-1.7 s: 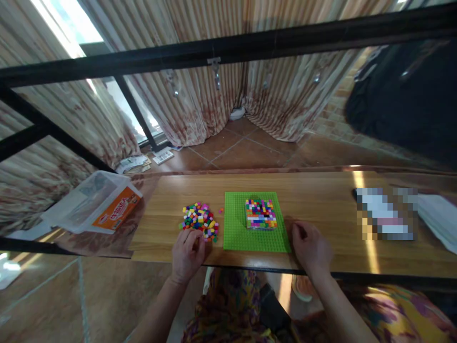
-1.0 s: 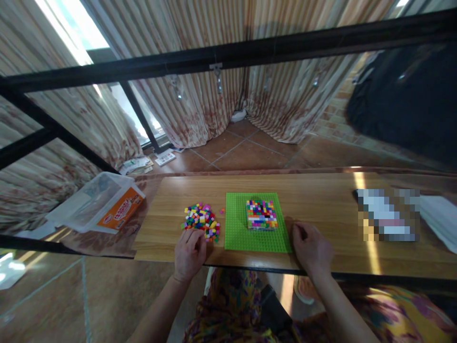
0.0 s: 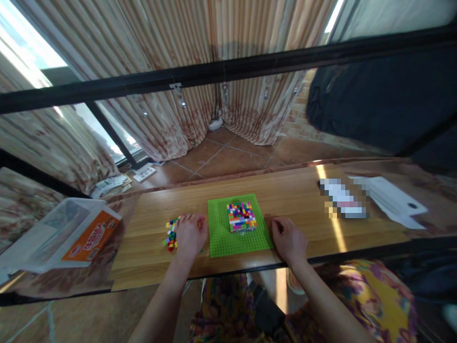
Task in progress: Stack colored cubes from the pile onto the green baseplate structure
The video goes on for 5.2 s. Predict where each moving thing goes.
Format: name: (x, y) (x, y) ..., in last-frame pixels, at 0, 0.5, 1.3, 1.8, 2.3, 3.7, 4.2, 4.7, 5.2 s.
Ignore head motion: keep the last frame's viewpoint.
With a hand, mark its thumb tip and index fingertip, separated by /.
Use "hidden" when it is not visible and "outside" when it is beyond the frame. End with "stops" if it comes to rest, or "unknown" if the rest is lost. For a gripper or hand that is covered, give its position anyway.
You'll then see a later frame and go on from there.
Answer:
small coral-pink brick: (212, 221) (220, 219) (227, 205) (228, 205) (229, 206) (230, 204) hidden hidden hidden
left hand: (202, 220)/(204, 223) (224, 219)/(226, 220) (229, 206)/(229, 205) (229, 206)/(229, 205) (228, 206)/(229, 205) (228, 204)/(233, 205) stops

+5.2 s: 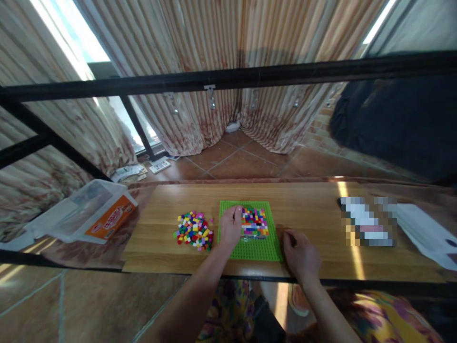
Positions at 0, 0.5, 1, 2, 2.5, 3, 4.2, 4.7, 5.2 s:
small pink brick: (213, 219) (217, 217) (221, 216) hidden hidden (244, 208) (244, 206) (245, 209) hidden
left hand: (239, 208)/(245, 212) (211, 220)/(211, 216) (221, 215)/(223, 216) (243, 207)/(245, 210) (244, 209)/(245, 210) (245, 207)/(246, 209) (247, 207)/(245, 207) (246, 207)/(246, 209) (218, 218)/(221, 215)

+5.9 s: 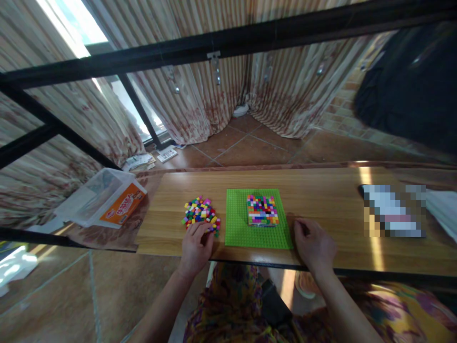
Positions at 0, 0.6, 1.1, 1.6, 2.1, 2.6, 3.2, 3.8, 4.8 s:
small purple brick: hidden hidden (199, 216) (206, 219) (203, 225) (209, 227) (221, 217) (257, 196) (254, 195)
left hand: (212, 233)/(214, 227) (212, 228)/(216, 225) (200, 221)/(203, 216) (205, 225)/(207, 220) (208, 226)/(207, 223) (212, 230)/(211, 226) (223, 221)/(225, 214) (256, 196)/(258, 194) (256, 198)/(256, 193)

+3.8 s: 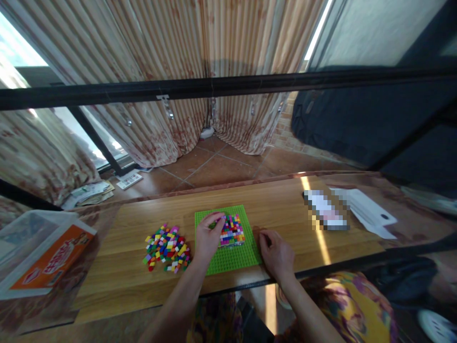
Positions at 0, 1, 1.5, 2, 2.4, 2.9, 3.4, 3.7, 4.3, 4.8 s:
small yellow brick: hidden hidden hidden hidden hidden hidden hidden (178, 266) (185, 257) (201, 253)
left hand: (223, 218)/(225, 215) (223, 220)/(223, 215) (222, 214)/(225, 220) (222, 215)/(226, 219) (222, 215)/(225, 217) (179, 248)/(182, 243) (183, 273)/(186, 271) (179, 266)/(182, 261) (185, 261)/(187, 259) (203, 255)/(206, 253)

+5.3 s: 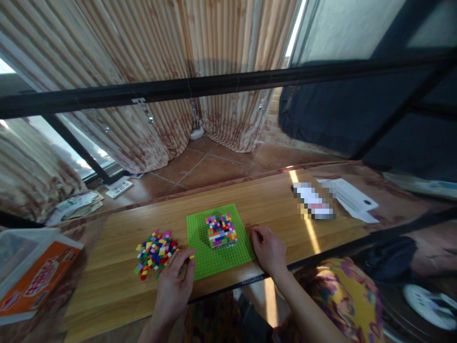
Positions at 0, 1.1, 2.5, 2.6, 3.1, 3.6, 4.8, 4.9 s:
left hand: (193, 261)/(195, 254) (196, 254)/(196, 252) (216, 218)/(220, 216) (216, 217)/(219, 217) (216, 219)/(220, 218) (192, 237)/(192, 230) (174, 269)/(176, 268) (173, 269)/(176, 269)

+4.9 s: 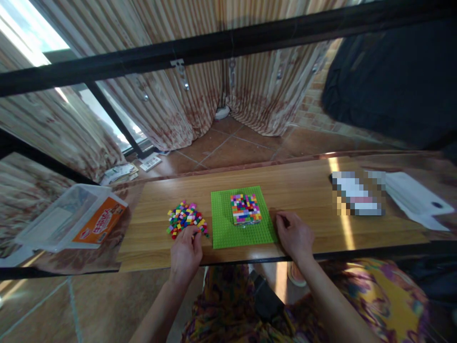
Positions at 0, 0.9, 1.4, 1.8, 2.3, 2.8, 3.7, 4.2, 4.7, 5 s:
small dark green brick: hidden (200, 233) (200, 234) (197, 231) (151, 215) (229, 195) (245, 194) stops
left hand: (198, 234)/(200, 234) (200, 232)/(202, 232) (203, 233)/(203, 230) (200, 233)/(197, 231) (153, 217)/(149, 214) (227, 197)/(230, 190) (243, 197)/(248, 196) (245, 197)/(247, 194) (244, 191)/(246, 200) (244, 192)/(246, 201)

